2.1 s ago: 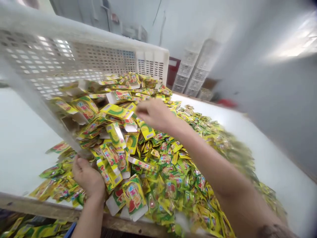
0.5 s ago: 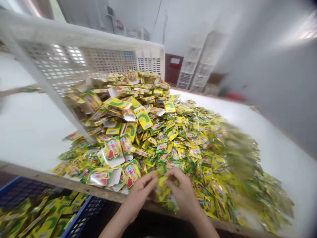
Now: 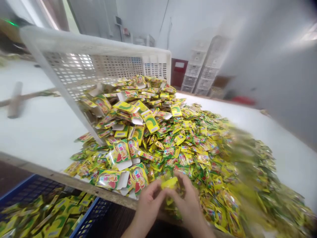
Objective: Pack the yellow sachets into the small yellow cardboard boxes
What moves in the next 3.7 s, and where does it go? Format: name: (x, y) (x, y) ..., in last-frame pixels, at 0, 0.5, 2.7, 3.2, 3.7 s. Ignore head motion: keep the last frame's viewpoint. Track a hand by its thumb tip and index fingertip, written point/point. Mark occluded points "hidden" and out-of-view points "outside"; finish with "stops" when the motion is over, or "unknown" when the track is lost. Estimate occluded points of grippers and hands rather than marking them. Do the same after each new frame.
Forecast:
small yellow cardboard box: (111, 179) (114, 177) outside outside outside
left hand: (167, 188)/(168, 192) (111, 178)/(118, 168) unknown
right hand: (170, 187)/(173, 180) (171, 180)/(170, 181) outside outside outside

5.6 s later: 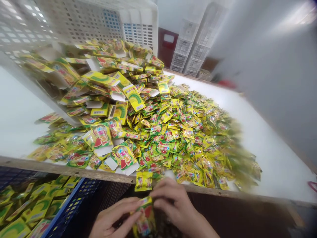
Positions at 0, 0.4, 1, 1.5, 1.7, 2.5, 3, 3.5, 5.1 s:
small yellow cardboard box: (124, 157) (124, 157) (124, 157) (125, 160) (132, 160) (156, 193) (146, 208) (147, 213) outside
yellow-green sachet: hidden (159, 170) (150, 178) (156, 170) (162, 162) (157, 180) hidden hidden hidden
left hand: (132, 214)/(135, 204) (124, 189)/(122, 183) (147, 182)/(147, 179) (119, 162)/(135, 154) (129, 169)/(137, 154) (161, 200)/(163, 190) (153, 202)/(154, 190) (146, 192)/(155, 191) unknown
right hand: (156, 196)/(150, 192) (161, 168)/(163, 167) (152, 180)/(154, 171) (158, 166)/(158, 165) (163, 161)/(162, 157) (163, 193)/(163, 195) (146, 192)/(147, 196) (152, 192)/(153, 185) outside

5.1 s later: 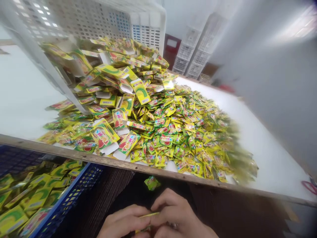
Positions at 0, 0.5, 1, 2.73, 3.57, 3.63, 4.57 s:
small yellow cardboard box: (103, 136) (103, 136) (103, 136) (127, 133) (169, 178) (168, 178) (167, 181)
yellow-green sachet: (152, 183) (165, 179) (175, 175) (195, 160) (184, 163) (186, 160) (180, 172)
right hand: (155, 236)/(152, 228) (152, 188)/(147, 186) (172, 177)/(172, 178) (197, 159)/(196, 159) (183, 165)/(186, 168) (185, 162)/(186, 163) (179, 178)/(174, 173)

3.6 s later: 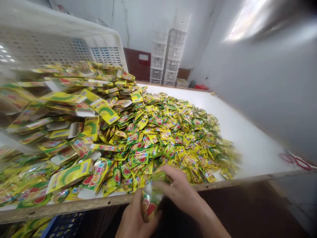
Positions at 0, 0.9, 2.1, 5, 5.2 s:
small yellow cardboard box: (150, 206) (148, 210) outside hidden hidden
yellow-green sachet: (158, 180) (157, 195) (140, 212) hidden hidden
yellow sachet: hidden hidden hidden (189, 172) (170, 173)
left hand: (157, 209)/(149, 192) (149, 212)/(149, 197) (141, 221)/(145, 216) unknown
right hand: (158, 182)/(158, 183) (158, 203)/(150, 199) (146, 216)/(143, 214) (184, 164)/(189, 160) (168, 174)/(169, 167)

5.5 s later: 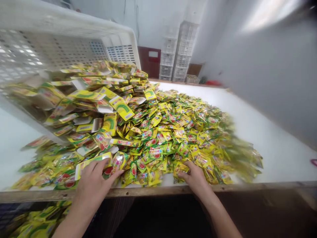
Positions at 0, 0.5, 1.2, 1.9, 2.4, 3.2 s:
small yellow cardboard box: (116, 164) (119, 164) (157, 167) (174, 173) (169, 172) (175, 173)
yellow sachet: (180, 169) (179, 173) (171, 172) (175, 168) hidden hidden
left hand: (118, 167)/(108, 159) (119, 166)/(112, 159) (150, 168)/(147, 152) (174, 175)/(175, 168) (173, 177)/(173, 170) (167, 169)/(167, 163)
right hand: (180, 172)/(182, 165) (178, 176)/(179, 171) (167, 174)/(165, 168) (186, 170)/(181, 172) (176, 174)/(172, 175) (175, 168)/(173, 164)

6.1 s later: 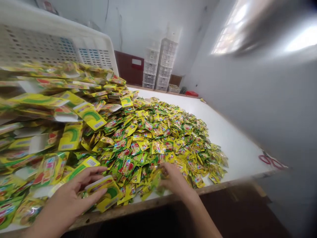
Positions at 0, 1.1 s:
small yellow cardboard box: (105, 192) (141, 188)
left hand: (105, 189)/(103, 172) (140, 190)/(141, 180)
right hand: (161, 183)/(160, 169) (168, 182)/(162, 184)

